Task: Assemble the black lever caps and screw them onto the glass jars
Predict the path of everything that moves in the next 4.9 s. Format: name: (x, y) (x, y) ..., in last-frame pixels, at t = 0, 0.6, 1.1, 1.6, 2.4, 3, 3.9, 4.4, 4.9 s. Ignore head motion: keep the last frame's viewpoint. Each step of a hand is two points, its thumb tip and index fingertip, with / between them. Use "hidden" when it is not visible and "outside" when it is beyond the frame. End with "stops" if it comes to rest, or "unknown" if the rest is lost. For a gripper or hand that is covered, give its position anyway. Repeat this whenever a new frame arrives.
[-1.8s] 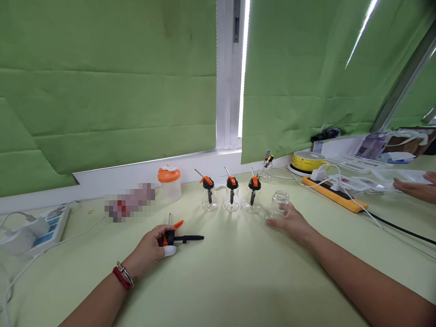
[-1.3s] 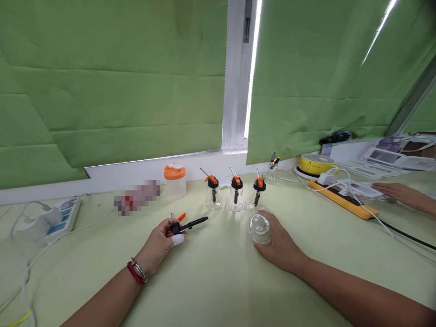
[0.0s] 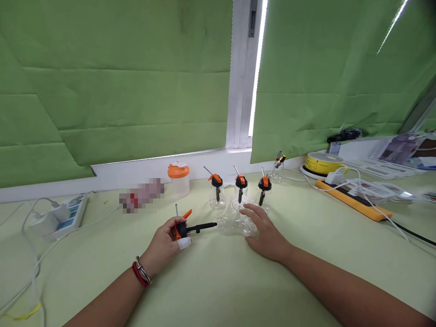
black cap with orange lever and tube: (183, 230) (194, 237) (198, 239) (200, 240) (201, 242) (202, 244) (203, 245) stops
clear glass jar: (238, 223) (231, 232) (229, 239) (228, 241) (228, 243) (229, 245) (230, 246) stops
left hand: (192, 238)/(188, 224) (202, 249)/(199, 231) (206, 252)/(203, 234) (210, 255)/(206, 236) (211, 256)/(207, 237) (212, 257)/(210, 234) (214, 259)/(212, 239) stops
right hand: (253, 236)/(240, 213) (248, 243)/(235, 219) (244, 250)/(232, 224) (241, 254)/(231, 226) (240, 259)/(229, 229) (240, 260)/(229, 230) (241, 269)/(232, 225) (242, 255)/(234, 222) (243, 244)/(234, 218)

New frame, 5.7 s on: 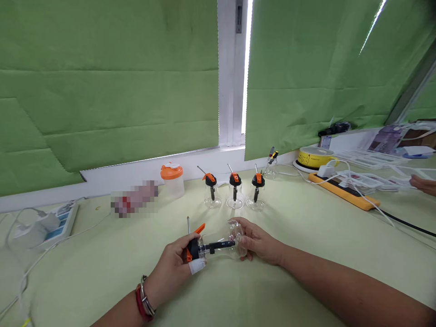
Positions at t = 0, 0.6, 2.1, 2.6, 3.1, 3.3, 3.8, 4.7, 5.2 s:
right hand: (239, 239)/(229, 224) (239, 226)/(228, 228) (238, 239)/(228, 219) (239, 237)/(229, 225) (239, 233)/(229, 225) (239, 233)/(229, 226) (238, 225)/(230, 233) (238, 222)/(232, 241) (238, 235)/(229, 230)

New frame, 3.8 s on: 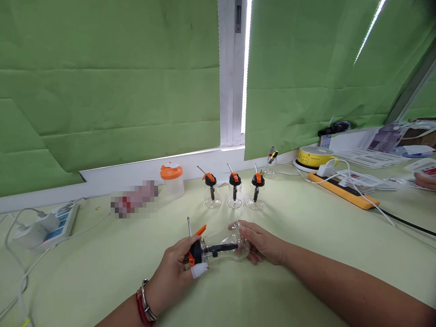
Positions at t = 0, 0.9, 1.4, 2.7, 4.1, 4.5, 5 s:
black cap with orange lever and tube: (198, 251) (198, 253) (196, 251) (194, 250) (197, 257) stops
clear glass jar: (227, 246) (227, 250) (225, 247) (225, 246) (228, 256) stops
left hand: (207, 264)/(206, 240) (208, 265)/(206, 242) (206, 265)/(204, 245) (205, 263)/(205, 242) (206, 269)/(207, 246) (207, 274)/(206, 247) (209, 275)/(208, 246)
right hand: (238, 225)/(230, 233) (237, 222)/(232, 241) (237, 235)/(229, 230) (240, 259)/(236, 237) (242, 285)/(235, 240) (246, 290)/(233, 238) (246, 273)/(233, 241)

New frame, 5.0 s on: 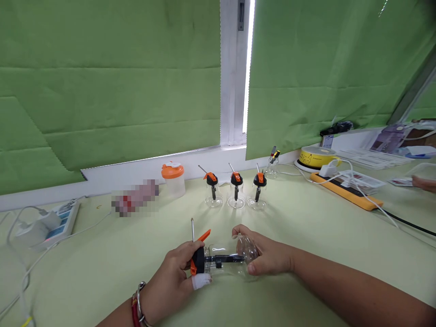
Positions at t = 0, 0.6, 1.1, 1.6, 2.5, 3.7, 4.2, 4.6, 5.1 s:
black cap with orange lever and tube: (200, 260) (201, 259) (201, 259) (201, 259) (199, 254) (195, 248) stops
clear glass jar: (232, 259) (233, 258) (232, 257) (231, 255) (229, 249) (223, 241) stops
left hand: (210, 274)/(210, 245) (212, 274)/(212, 245) (211, 274)/(212, 244) (210, 272)/(210, 249) (208, 266)/(207, 240) (206, 260)/(201, 237) stops
right hand: (248, 274)/(235, 241) (243, 248)/(235, 243) (242, 243)/(236, 244) (241, 238)/(233, 241) (240, 231)/(230, 235) (242, 242)/(230, 215) (241, 226)/(228, 230) (242, 232)/(229, 217) (242, 230)/(228, 225)

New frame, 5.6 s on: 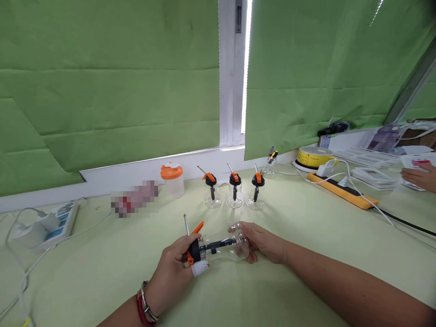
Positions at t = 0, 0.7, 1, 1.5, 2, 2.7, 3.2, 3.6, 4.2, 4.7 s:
right hand: (241, 222)/(229, 232) (244, 242)/(229, 215) (242, 234)/(228, 223) (243, 222)/(229, 234) (242, 223)/(230, 234) (241, 228)/(228, 214) (240, 230)/(228, 217) (242, 226)/(227, 224) (239, 238)/(228, 213) (241, 226)/(227, 227)

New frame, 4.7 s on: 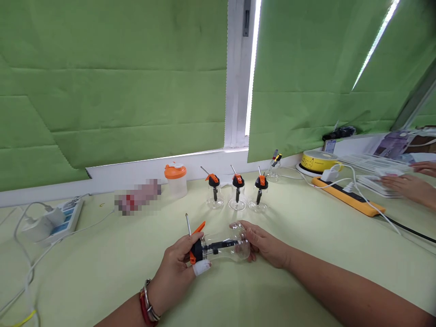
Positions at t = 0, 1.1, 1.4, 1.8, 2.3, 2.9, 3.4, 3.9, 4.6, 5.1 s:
right hand: (245, 227)/(230, 228) (243, 239)/(230, 222) (243, 234)/(229, 227) (242, 242)/(233, 214) (242, 241)/(231, 218) (241, 233)/(228, 230) (242, 230)/(228, 232) (243, 250)/(232, 214) (243, 236)/(229, 220) (242, 232)/(229, 222)

